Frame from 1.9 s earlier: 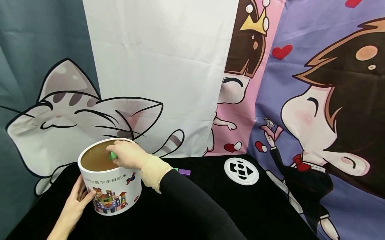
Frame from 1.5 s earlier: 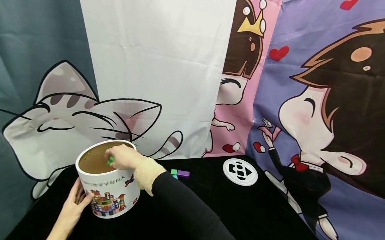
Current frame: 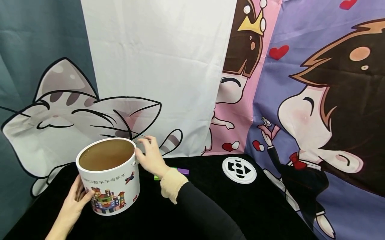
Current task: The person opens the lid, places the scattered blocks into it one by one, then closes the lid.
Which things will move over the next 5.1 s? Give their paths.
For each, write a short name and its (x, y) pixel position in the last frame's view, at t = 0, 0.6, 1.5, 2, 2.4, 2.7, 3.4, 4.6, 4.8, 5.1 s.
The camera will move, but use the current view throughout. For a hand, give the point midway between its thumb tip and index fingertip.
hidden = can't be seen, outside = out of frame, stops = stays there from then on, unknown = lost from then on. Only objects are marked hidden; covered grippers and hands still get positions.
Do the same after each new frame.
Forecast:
purple rectangular block: (183, 171) (183, 171) (182, 173) (184, 174) (185, 173) (183, 170) (159, 150) hidden hidden hidden
right hand: (136, 147) (178, 167) (182, 176) (184, 177) (185, 175) (182, 171) (156, 150) (110, 160) stops

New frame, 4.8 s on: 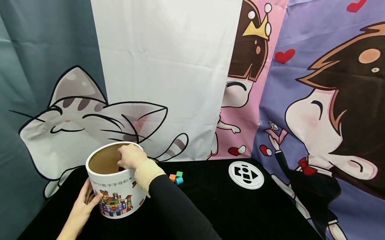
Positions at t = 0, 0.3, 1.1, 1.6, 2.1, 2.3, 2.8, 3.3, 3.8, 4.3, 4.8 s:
blue cylinder block: (179, 181) (179, 181) (179, 181) (179, 181) (179, 181) (178, 181) (176, 180) (177, 183) (177, 182) (177, 174) (158, 157)
right hand: (117, 162) (117, 161) (122, 155) (138, 153) (169, 168) (174, 176) (175, 182) (175, 186) (176, 188) (174, 177) (152, 160)

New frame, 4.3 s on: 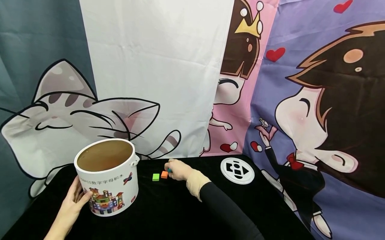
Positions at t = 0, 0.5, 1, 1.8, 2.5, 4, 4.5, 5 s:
blue cylinder block: (170, 171) (150, 154) (118, 151) hidden hidden hidden hidden hidden
right hand: (167, 174) (144, 158) (111, 153) (100, 162) (99, 163) (168, 160) (168, 174) (171, 177)

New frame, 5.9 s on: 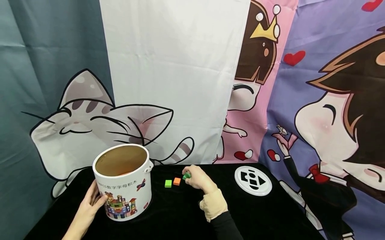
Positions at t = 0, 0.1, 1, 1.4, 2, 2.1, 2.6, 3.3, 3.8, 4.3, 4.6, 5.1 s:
green cube block: (186, 176) (183, 175) (139, 158) (126, 159) hidden hidden hidden hidden hidden hidden hidden hidden
right hand: (184, 179) (180, 178) (135, 160) (122, 159) (122, 165) (122, 166) (122, 166) (121, 159) (134, 150) (162, 168) (171, 181) (175, 187)

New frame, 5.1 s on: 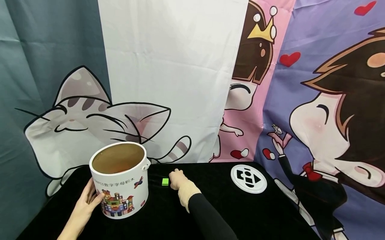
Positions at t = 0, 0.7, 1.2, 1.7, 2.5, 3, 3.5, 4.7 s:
orange cube block: hidden hidden (163, 145) (127, 150) hidden hidden hidden hidden
right hand: (172, 185) (173, 180) (159, 150) (122, 153) (117, 165) (117, 164) (117, 162) (163, 180)

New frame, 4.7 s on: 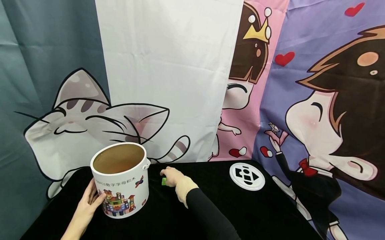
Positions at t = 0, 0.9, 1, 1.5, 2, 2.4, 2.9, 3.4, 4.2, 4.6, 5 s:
lime green cube block: (164, 181) (172, 179) (171, 176) (161, 171) (143, 185) (122, 174) (120, 160) (119, 161) hidden hidden hidden
right hand: (163, 180) (170, 183) (169, 180) (159, 175) (140, 189) (117, 179) (114, 163) (114, 164) (115, 163) (117, 159) (134, 152)

